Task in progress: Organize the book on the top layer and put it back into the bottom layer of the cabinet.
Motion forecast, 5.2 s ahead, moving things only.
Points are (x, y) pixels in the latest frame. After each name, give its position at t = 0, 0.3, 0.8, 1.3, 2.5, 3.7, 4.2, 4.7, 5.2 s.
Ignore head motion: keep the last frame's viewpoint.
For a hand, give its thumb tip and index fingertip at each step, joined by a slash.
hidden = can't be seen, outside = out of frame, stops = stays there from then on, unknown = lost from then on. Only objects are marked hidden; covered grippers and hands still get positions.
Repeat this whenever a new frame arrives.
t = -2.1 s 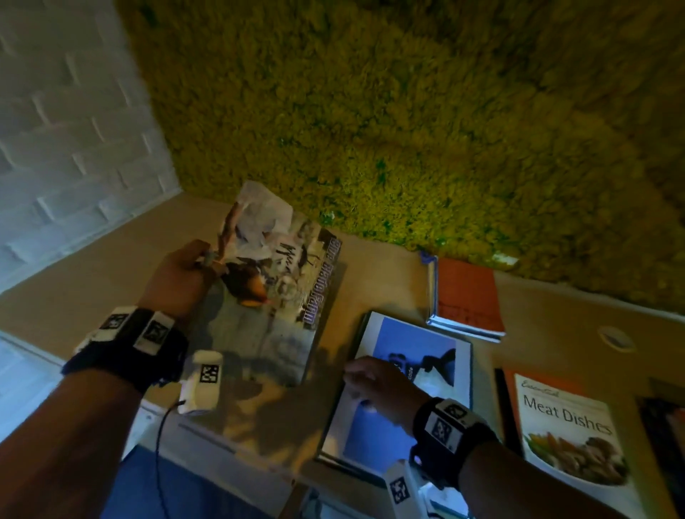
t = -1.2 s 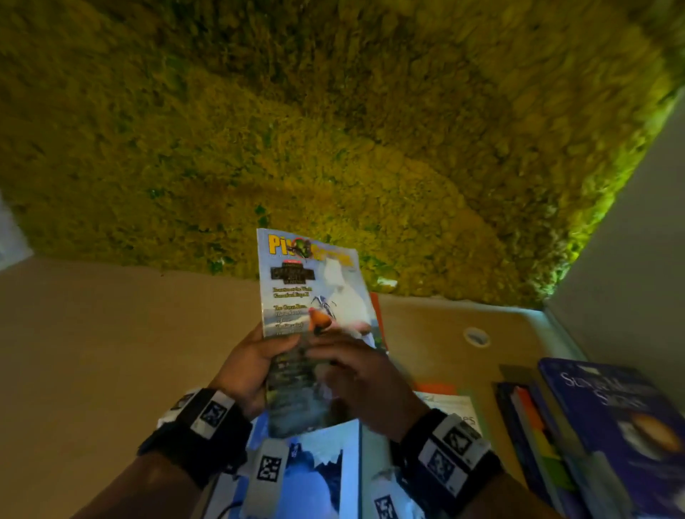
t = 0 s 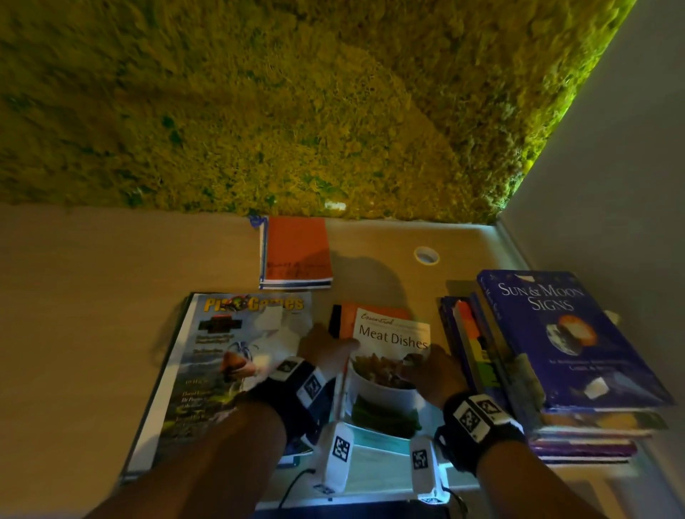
PinGames magazine: (230, 375) (230, 375) (230, 375) (335, 295) (389, 265) (379, 515) outside (273, 425) (263, 418)
Meat Dishes cookbook stack: (383, 375) (386, 371) (265, 368) (299, 374) (383, 324) outside outside (266, 474) (253, 455)
left hand: (360, 341)/(349, 337) (369, 349)/(359, 334) (237, 359)/(235, 347) (270, 355)/(266, 324) (330, 327)/(317, 284) outside outside (247, 474)/(233, 450) (265, 483)/(246, 440)
right hand: (388, 369)/(406, 360) (399, 343)/(412, 357) (285, 341)/(307, 350) (325, 346)/(351, 319) (420, 325)/(424, 299) outside outside (292, 472)/(297, 460) (273, 445)/(284, 438)

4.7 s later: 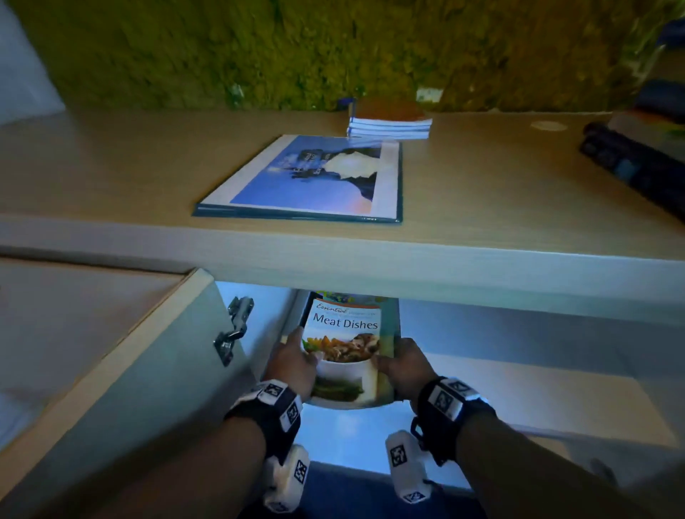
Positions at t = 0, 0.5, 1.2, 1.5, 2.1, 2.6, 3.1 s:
PinGames magazine: (353, 299) (340, 305) (365, 347) hidden hidden hidden hidden
Meat Dishes cookbook stack: (342, 351) (326, 347) (319, 343) (356, 275) hidden hidden hidden
hardcover stack with Sun & Moon Signs: (648, 134) (648, 134) (648, 134) (648, 134) outside outside outside
left hand: (320, 351)/(305, 329) (339, 382)/(318, 339) (344, 401)/(337, 376) (515, 341)/(518, 339) outside outside outside/(676, 125)
right hand: (373, 362)/(378, 362) (349, 349)/(360, 353) (360, 391)/(360, 382) (557, 289)/(537, 279) outside outside outside

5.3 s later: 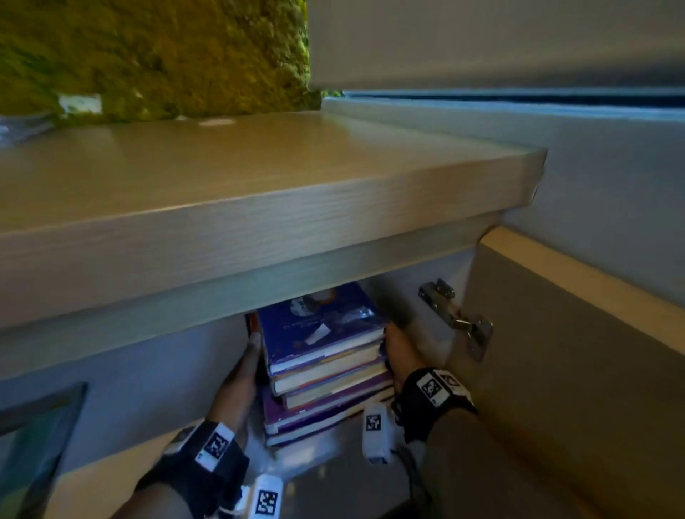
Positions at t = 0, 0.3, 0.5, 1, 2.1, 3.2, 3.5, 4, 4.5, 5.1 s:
hardcover stack with Sun & Moon Signs: (321, 353) (324, 356) (338, 350) (348, 346) (353, 350) (331, 362) hidden hidden hidden hidden
red-covered notebook stack: (21, 128) (21, 128) (21, 128) (21, 128) (21, 128) (21, 128) (21, 128) (21, 128) outside outside
left hand: (258, 342)/(280, 356) (258, 332)/(286, 339) (278, 330)/(301, 336) (291, 328)/(308, 332) (292, 332)/(289, 328) (288, 435)/(299, 422) unknown
right hand: (385, 328)/(381, 332) (387, 320)/(370, 339) (395, 337)/(376, 338) (374, 359)/(384, 329) (358, 429)/(375, 377) (302, 456)/(299, 451) outside outside outside outside

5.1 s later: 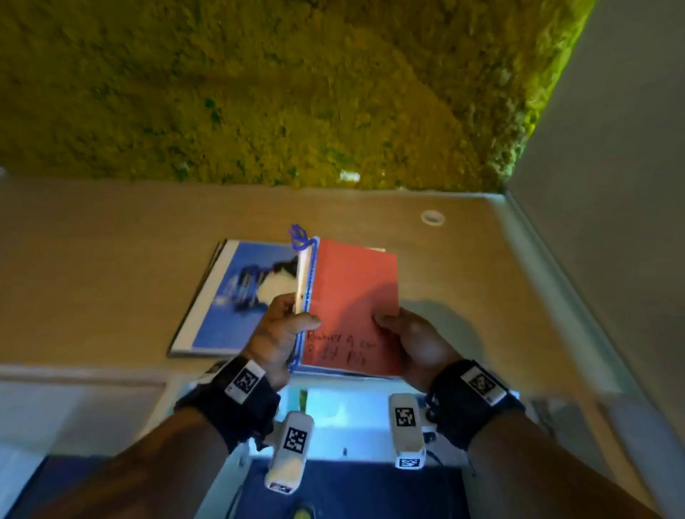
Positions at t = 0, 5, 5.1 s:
red-covered notebook stack: (348, 308) (283, 322) (283, 323)
right hand: (369, 320)/(360, 315) (291, 338)/(287, 333) (288, 339)/(286, 329)

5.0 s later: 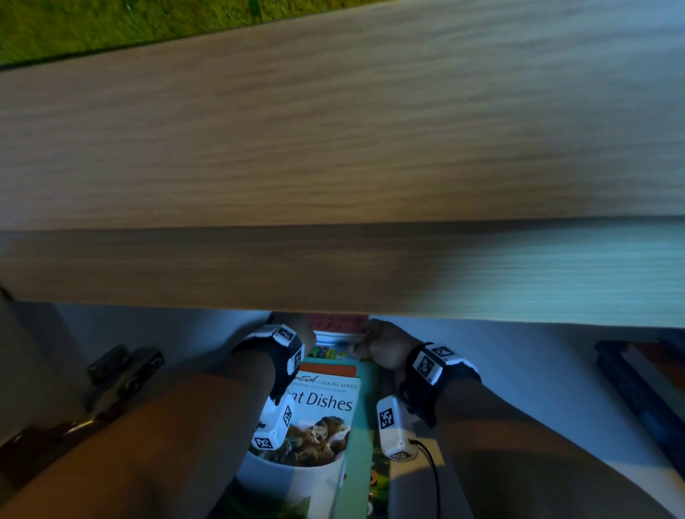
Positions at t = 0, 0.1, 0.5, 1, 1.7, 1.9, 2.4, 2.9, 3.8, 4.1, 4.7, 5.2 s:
PinGames magazine: (377, 471) (377, 471) (377, 471) (377, 471) (377, 471) (377, 471) (377, 471) (377, 471) (377, 471) (377, 471) (377, 471) (365, 411)
Meat Dishes cookbook stack: (310, 439) (310, 439) (310, 439) (310, 439) (310, 439) (310, 439) (310, 439) (310, 439) (310, 439) (310, 439) (310, 439) (316, 463)
blue picture folders: hidden hidden (212, 81) (212, 81) (257, 35) (259, 87) outside hidden outside (540, 443) (551, 445) (557, 456)
right hand: (350, 351)/(343, 342) (345, 351)/(341, 337) (368, 350)/(369, 337) outside/(421, 477) outside outside/(365, 77) outside unknown

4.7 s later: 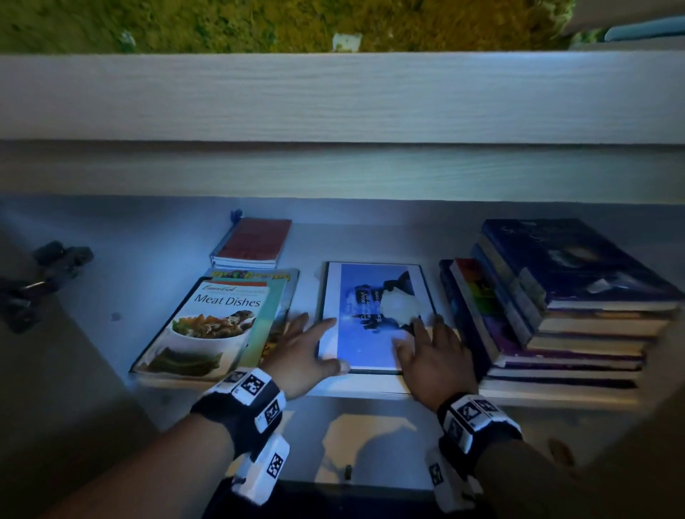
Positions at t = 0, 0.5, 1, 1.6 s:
PinGames magazine: (257, 276) (240, 281) (241, 279) (246, 278)
left hand: (347, 363)/(334, 318) (214, 394)/(221, 337) (217, 378)/(220, 331) (351, 354)/(335, 315)
right hand: (401, 338)/(416, 317) (248, 374)/(260, 333) (238, 377)/(250, 340) (394, 340)/(409, 317)

